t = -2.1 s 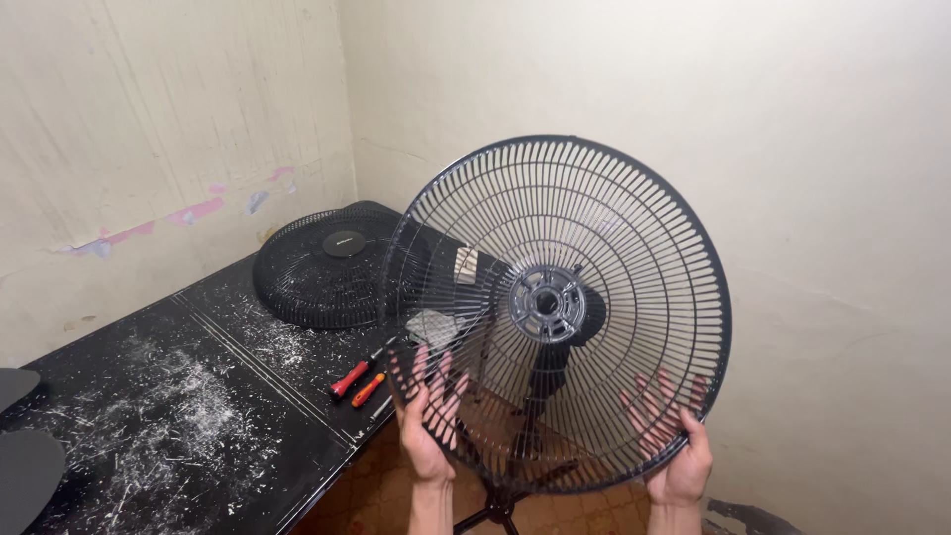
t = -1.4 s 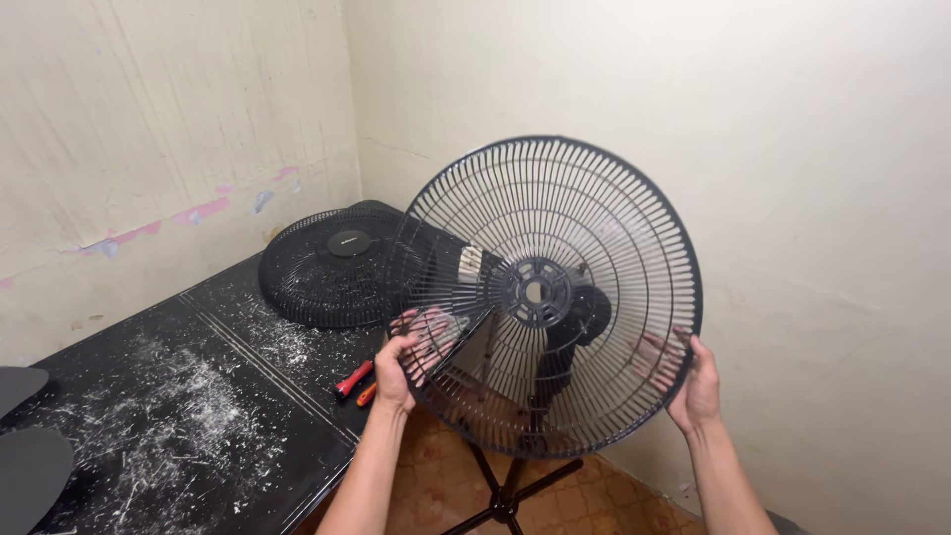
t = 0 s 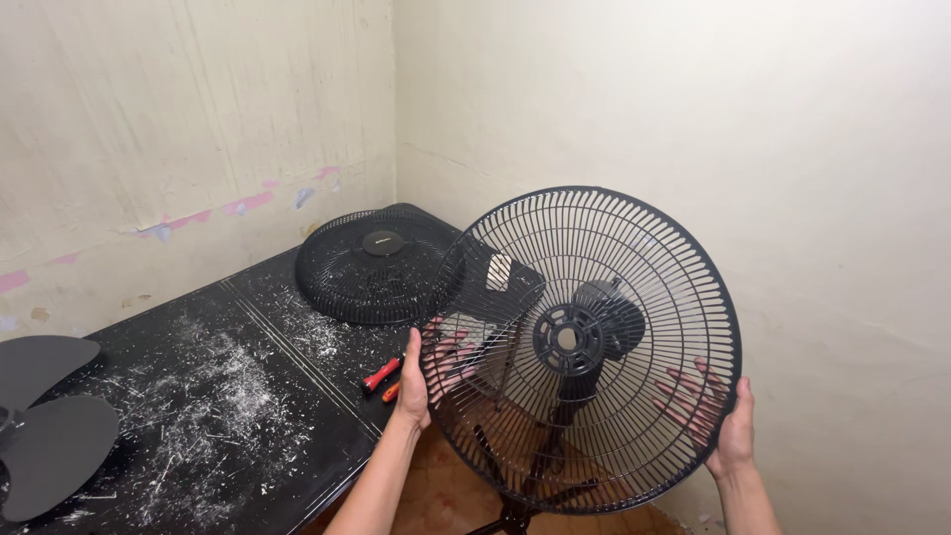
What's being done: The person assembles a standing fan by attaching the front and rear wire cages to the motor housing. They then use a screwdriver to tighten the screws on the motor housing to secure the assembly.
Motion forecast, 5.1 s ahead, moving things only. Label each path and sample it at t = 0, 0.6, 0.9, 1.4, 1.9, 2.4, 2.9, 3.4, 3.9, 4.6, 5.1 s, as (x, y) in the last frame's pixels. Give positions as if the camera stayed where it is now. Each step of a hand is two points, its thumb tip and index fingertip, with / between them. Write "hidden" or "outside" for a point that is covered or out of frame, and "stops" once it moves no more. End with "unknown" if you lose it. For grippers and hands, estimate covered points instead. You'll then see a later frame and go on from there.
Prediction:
black fan cage with open hub: (569, 340) (568, 342) (547, 330) (499, 334) (409, 286) (390, 268) (444, 229) (401, 250) (345, 252) (319, 256) (301, 272)
left hand: (411, 329)/(451, 319) (408, 332)/(454, 329) (383, 326)/(394, 304) (350, 356)/(366, 332) (272, 375)/(250, 331) (358, 353)/(292, 336) (337, 323)/(323, 306) (305, 346)/(280, 353) (261, 378)/(259, 386) (203, 337)/(177, 355) (233, 348)/(202, 375)
right hand: (744, 378)/(691, 359) (745, 381)/(691, 361) (723, 386)/(684, 364) (678, 372)/(637, 353) (529, 379)/(530, 353) (420, 413)/(433, 401) (564, 310)/(548, 330) (537, 281)/(516, 285) (483, 291)/(462, 313) (448, 250)/(447, 251) (374, 271)/(413, 247)

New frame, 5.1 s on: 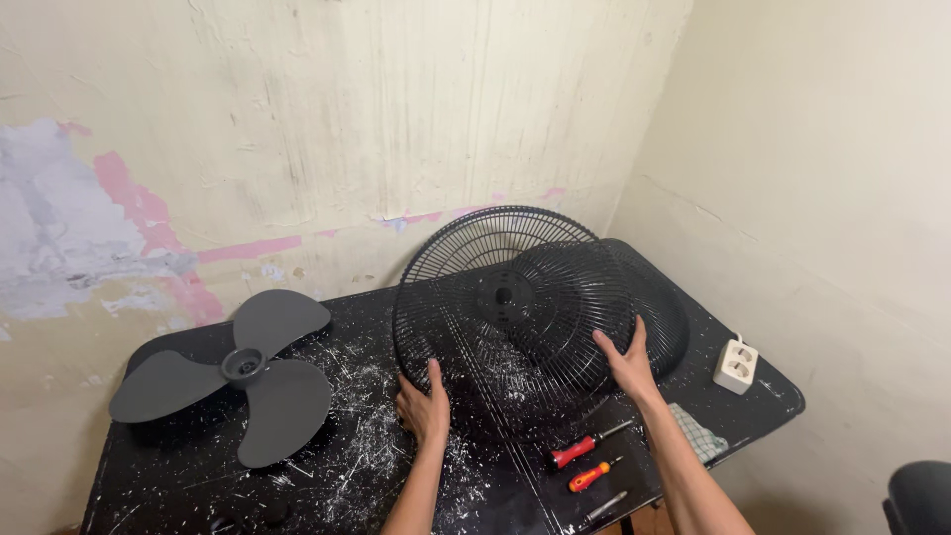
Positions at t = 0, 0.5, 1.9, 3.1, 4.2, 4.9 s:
black fan cage with open hub: (511, 300) (507, 320) (518, 306) stops
left hand: (434, 362)/(398, 373) (446, 365)/(398, 352) (497, 386)/(452, 325) (491, 503)/(470, 466) (470, 527)/(456, 493) (280, 466)/(274, 431)
right hand: (596, 330)/(643, 311) (594, 336)/(625, 327) (607, 361)/(634, 328) (634, 490)/(639, 466) (617, 507)/(653, 463) (486, 499)/(488, 467)

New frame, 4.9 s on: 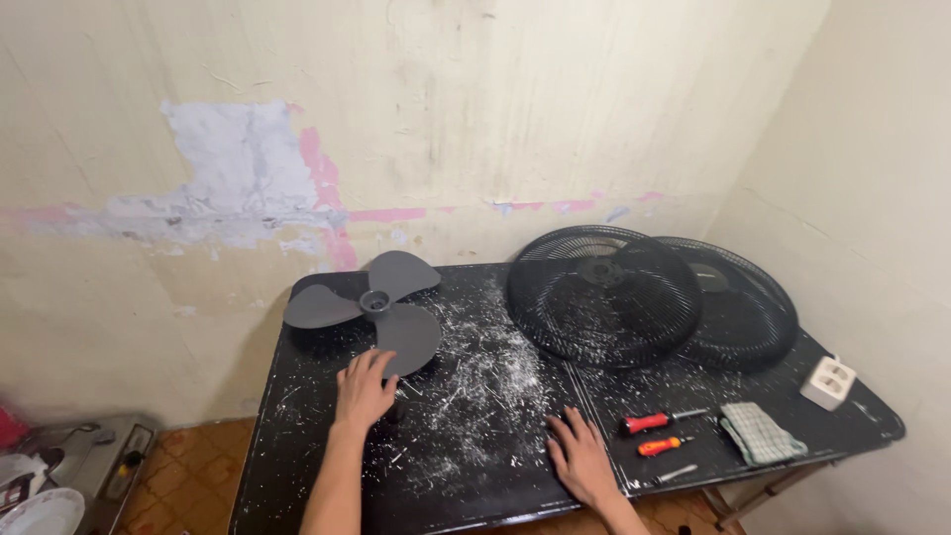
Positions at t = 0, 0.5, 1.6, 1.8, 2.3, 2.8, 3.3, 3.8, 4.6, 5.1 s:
gray three-blade fan propeller: (374, 302) (375, 303) (399, 304) (404, 302) stops
left hand: (394, 377)/(392, 351) (429, 365)/(432, 337) (338, 352)/(359, 327) (349, 352)/(363, 325) (365, 360)/(351, 321) (386, 369)/(373, 346) (380, 363)/(365, 345) (366, 355)/(349, 334) (394, 352)/(407, 331) (619, 398)/(620, 389)
right hand: (554, 439)/(557, 414) (551, 438)/(553, 412) (549, 442)/(552, 414) (549, 441)/(552, 412) (554, 438)/(554, 415) (572, 463)/(571, 438) (566, 471)/(567, 444) (567, 472)/(568, 447) (622, 474)/(621, 447) outside

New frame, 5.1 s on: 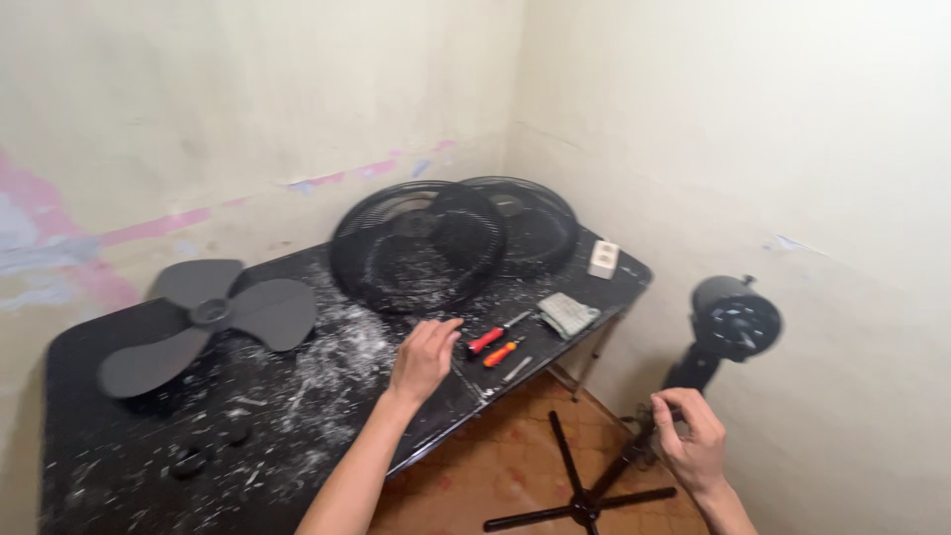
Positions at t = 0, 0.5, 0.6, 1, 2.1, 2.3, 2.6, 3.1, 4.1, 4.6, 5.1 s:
black fan stand with motor housing: (734, 322) (734, 322) (734, 322) (734, 322) (696, 359) (689, 368) (677, 364) (691, 361) (709, 355) stops
left hand: (459, 336)/(457, 327) (650, 349)/(656, 320) (672, 350)/(672, 309) (705, 390)/(658, 330) (692, 420)/(671, 374) (682, 431)/(664, 387) (679, 428)/(659, 389) (691, 423)/(677, 381) (515, 369)/(508, 344) (507, 366)/(490, 347) (481, 355)/(475, 336)
right hand: (657, 399)/(661, 396) (791, 420)/(801, 403) (797, 417)/(809, 397) (754, 349)/(775, 330) (718, 388)/(691, 378) (719, 389)/(713, 364) (698, 379)/(690, 360) (707, 402)/(668, 380) (665, 405)/(688, 376) (668, 404)/(692, 376) (670, 405)/(696, 378)

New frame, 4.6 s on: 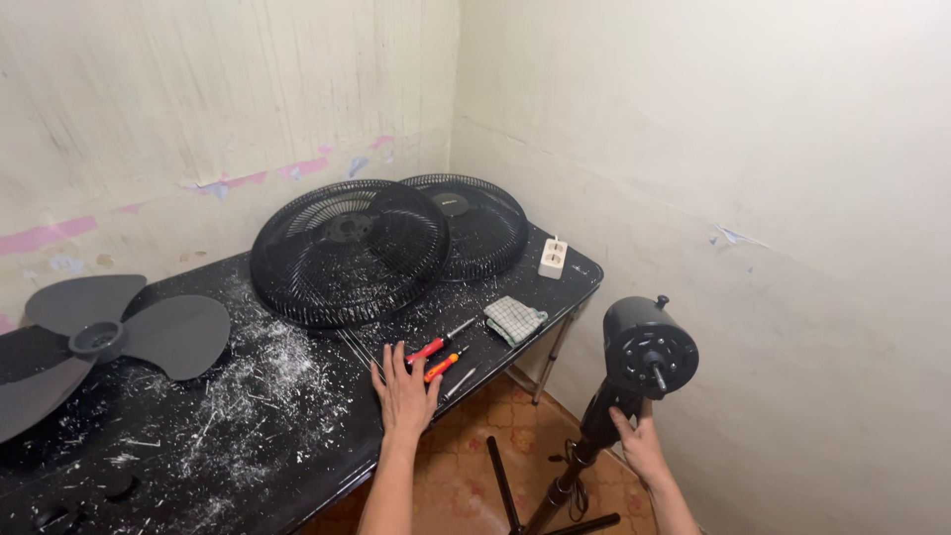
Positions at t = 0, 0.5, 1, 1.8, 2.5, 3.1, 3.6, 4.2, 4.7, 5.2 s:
red and black screwdriver: (429, 349) (429, 353) (425, 352) (422, 351) (443, 344) (596, 424) (630, 460) (679, 474) (658, 479) (660, 475)
metal screwdriver shaft: (462, 327) (462, 327) (452, 322) (450, 331) (473, 291) (625, 352) (579, 398) (556, 402) (563, 417) (572, 423)
left hand: (439, 376)/(421, 357) (411, 366)/(404, 345) (412, 369)/(411, 349) (406, 366)/(407, 347) (433, 371)/(425, 351) (569, 459)/(568, 434) (589, 414)/(595, 395) (531, 391)/(535, 386) (536, 407)/(538, 403) (554, 417)/(556, 405)
right hand: (611, 406)/(635, 375) (612, 408)/(639, 376) (613, 411)/(638, 380) (610, 413)/(629, 384) (648, 434)/(662, 416) (588, 420)/(584, 390) (610, 466)/(612, 422) (673, 477)/(662, 450) (664, 478)/(641, 462) (662, 477)/(649, 460)

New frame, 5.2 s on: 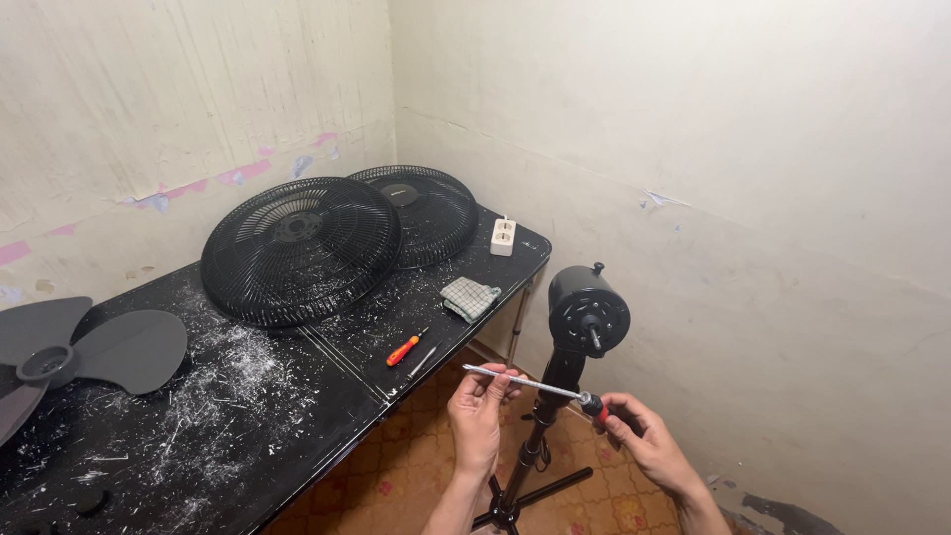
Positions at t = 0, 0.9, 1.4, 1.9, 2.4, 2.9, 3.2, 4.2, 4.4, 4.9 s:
red and black screwdriver: (602, 415) (596, 428) (645, 451) (676, 448) (647, 419) (646, 419) (647, 417) (649, 408) (662, 387) (653, 391)
metal screwdriver shaft: (522, 380) (551, 388) (613, 373) (655, 376) (621, 352) (618, 350) (619, 350) (616, 346) (621, 343) (617, 336)
left hand: (503, 376)/(505, 366) (558, 386)/(559, 383) (578, 370)/(566, 353) (586, 336)/(582, 278) stops
right hand: (608, 418)/(596, 406) (603, 433)/(592, 418) (656, 441)/(633, 410) (680, 435)/(668, 408) (654, 405)/(635, 374) (653, 405)/(634, 375) (652, 406)/(634, 375) (651, 402)/(643, 388) (661, 394)/(671, 374) (653, 399)/(685, 395)

